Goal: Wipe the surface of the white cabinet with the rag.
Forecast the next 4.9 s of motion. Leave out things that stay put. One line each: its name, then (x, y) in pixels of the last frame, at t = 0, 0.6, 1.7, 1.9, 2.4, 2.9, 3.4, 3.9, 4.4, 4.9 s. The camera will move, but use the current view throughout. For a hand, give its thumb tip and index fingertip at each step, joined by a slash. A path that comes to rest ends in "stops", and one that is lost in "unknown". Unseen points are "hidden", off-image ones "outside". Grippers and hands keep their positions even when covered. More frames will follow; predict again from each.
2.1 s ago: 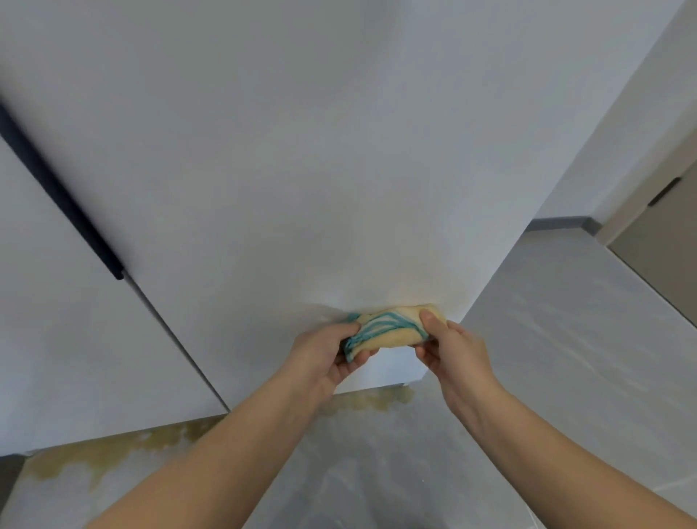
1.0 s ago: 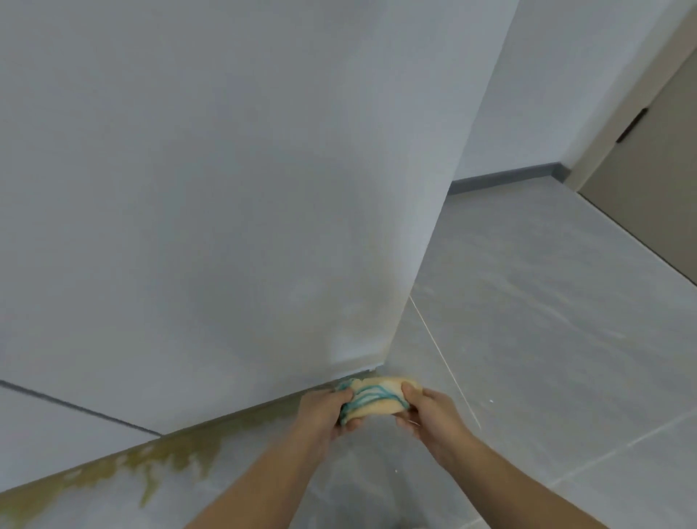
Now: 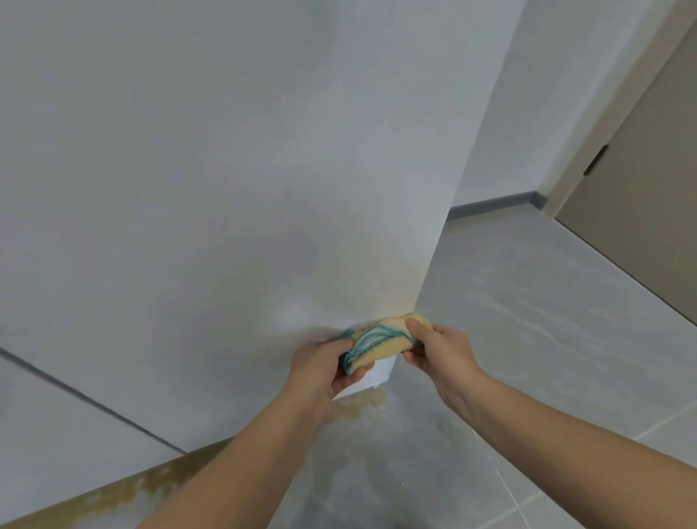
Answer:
yellow rag with teal trim: (381, 340) outside (397, 378) (394, 377) (422, 303) outside hidden hidden hidden hidden
left hand: (351, 343)/(361, 347) outside (332, 324)/(381, 304) (342, 328)/(388, 308) (343, 294)/(394, 255) unknown
right hand: (410, 322)/(403, 330) outside (402, 369)/(400, 369) (401, 371)/(397, 371) (432, 292)/(427, 298) outside unknown

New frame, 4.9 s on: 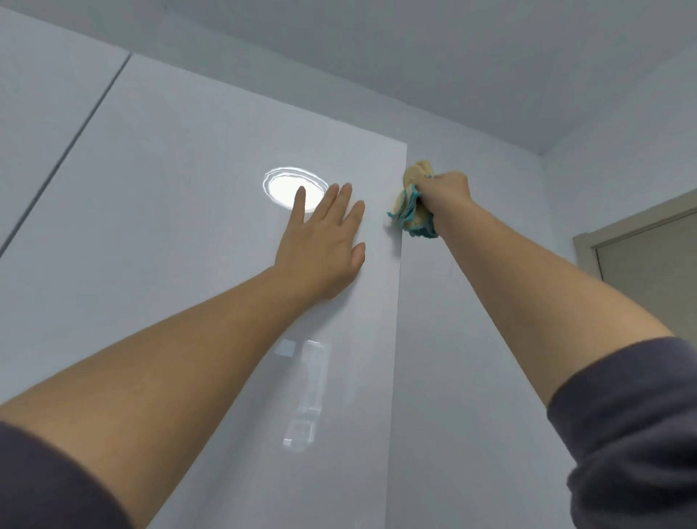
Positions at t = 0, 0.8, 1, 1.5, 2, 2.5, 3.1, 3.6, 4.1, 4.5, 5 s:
yellow rag with teal trim: (413, 200) (410, 279) (369, 367) outside outside outside outside hidden hidden hidden hidden
left hand: (359, 236)/(358, 193) (316, 289)/(315, 238) (218, 356)/(228, 285) outside outside outside outside unknown
right hand: (416, 183)/(426, 188) (425, 267)/(428, 274) (385, 353)/(381, 364) outside outside outside outside unknown

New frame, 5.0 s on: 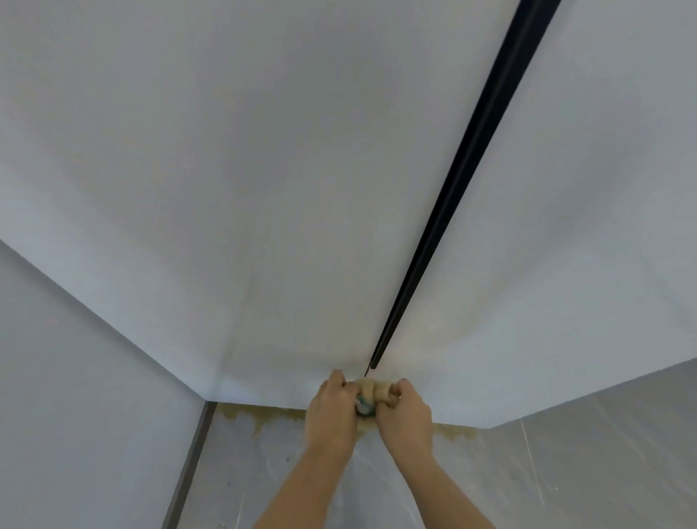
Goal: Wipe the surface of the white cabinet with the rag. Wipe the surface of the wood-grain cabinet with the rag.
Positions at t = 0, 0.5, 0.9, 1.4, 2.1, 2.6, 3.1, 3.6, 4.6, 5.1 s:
yellow rag with teal trim: (371, 395) (580, 369) hidden hidden outside outside hidden hidden hidden hidden
left hand: (349, 397)/(357, 389) (522, 420)/(534, 372) unknown
right hand: (389, 404)/(388, 400) (628, 392)/(657, 353) unknown

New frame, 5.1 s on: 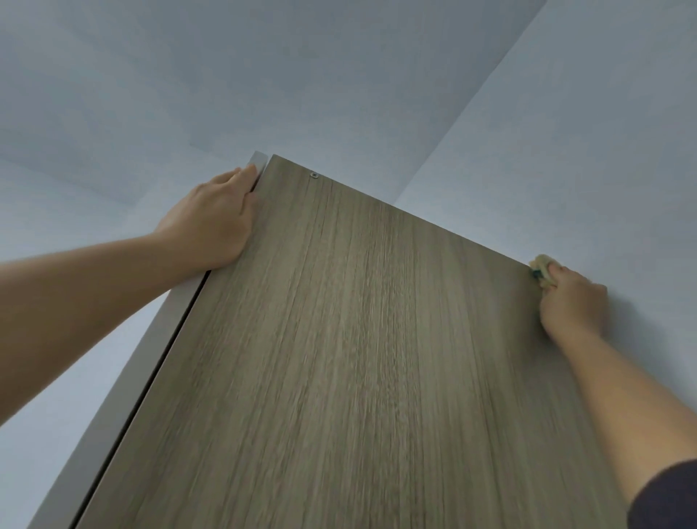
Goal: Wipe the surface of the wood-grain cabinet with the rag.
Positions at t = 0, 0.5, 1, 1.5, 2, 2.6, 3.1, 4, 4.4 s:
yellow rag with teal trim: (542, 269) (493, 258) (300, 183) (317, 208) (436, 248) (554, 299) (552, 312) (254, 227) (251, 239)
left hand: (255, 186)/(253, 200) (252, 188)/(242, 179) (240, 184)/(244, 165) (219, 210)/(228, 224) (216, 221)/(217, 254) (219, 222)/(216, 260) (219, 225)/(229, 260) (221, 225)/(231, 221) (205, 252)/(215, 229)
right hand: (558, 294)/(549, 270) (499, 269)/(495, 245) (312, 199)/(305, 164) (337, 231)/(326, 196) (452, 265)/(444, 237) (569, 321)/(564, 293) (561, 334)/(558, 307) (265, 253)/(259, 206) (279, 273)/(263, 219)

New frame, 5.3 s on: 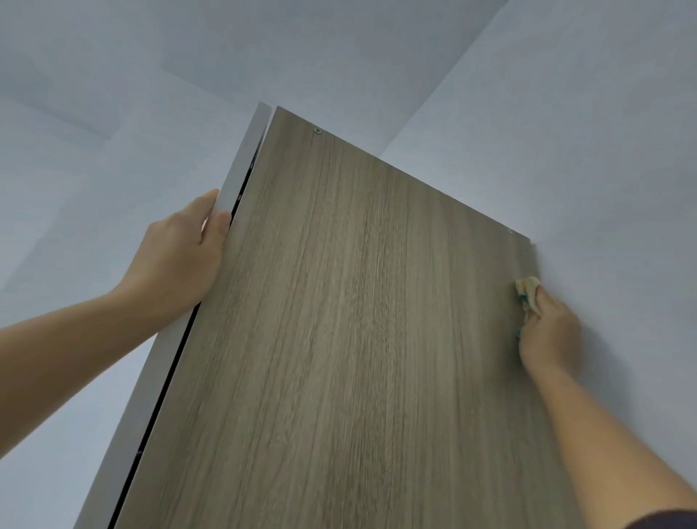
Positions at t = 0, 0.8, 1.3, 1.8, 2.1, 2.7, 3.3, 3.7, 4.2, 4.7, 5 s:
yellow rag with teal trim: (528, 297) (429, 269) (238, 235) (337, 240) (459, 281) (545, 347) (347, 299) (161, 336) (385, 346) (549, 398) (563, 408)
left hand: (223, 211)/(240, 229) (218, 211)/(236, 186) (210, 209)/(226, 185) (203, 254)/(199, 216) (206, 255)/(205, 216) (204, 257)/(207, 220) (198, 251)/(209, 219) (174, 243)/(206, 224) (179, 305)/(180, 260) (180, 306)/(191, 263) (177, 309)/(195, 268)
right hand: (539, 321)/(538, 291) (439, 292)/(439, 255) (271, 273)/(252, 219) (368, 271)/(354, 228) (476, 309)/(472, 275) (548, 370)/(554, 344) (360, 331)/(363, 284) (204, 366)/(191, 318) (412, 390)/(403, 337) (557, 432)/(561, 399) (565, 440)/(575, 408)

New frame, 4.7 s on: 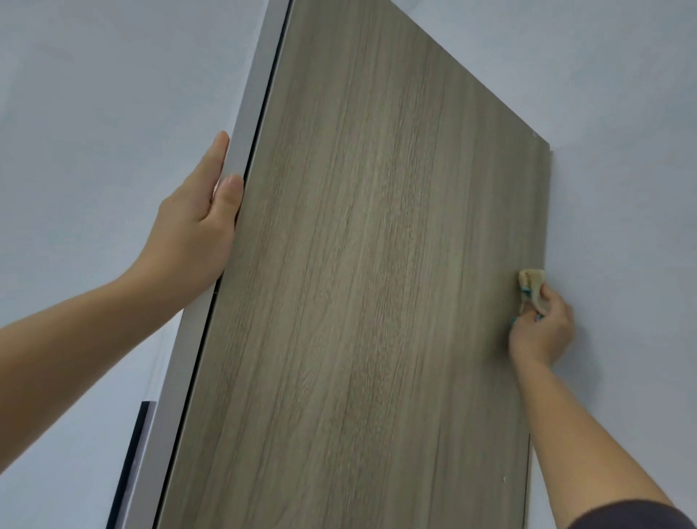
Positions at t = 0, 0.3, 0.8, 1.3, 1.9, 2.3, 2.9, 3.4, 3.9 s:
yellow rag with teal trim: (531, 289) (539, 297) (432, 274) (214, 294) (454, 316) (531, 345) (449, 347) (228, 378) (361, 390)
left hand: (230, 173)/(233, 130) (228, 175)/(235, 136) (228, 172)/(226, 131) (228, 175)/(229, 133) (210, 260)/(192, 207) (214, 259)/(198, 203) (215, 263)/(201, 210) (219, 267)/(212, 216) (196, 359)/(178, 301)
right hand: (531, 314)/(541, 290) (535, 320)/(549, 298) (431, 306)/(444, 271) (252, 322)/(241, 283) (461, 357)/(464, 320) (525, 372)/(532, 348) (444, 380)/(454, 347) (262, 413)/(240, 376) (387, 426)/(376, 386)

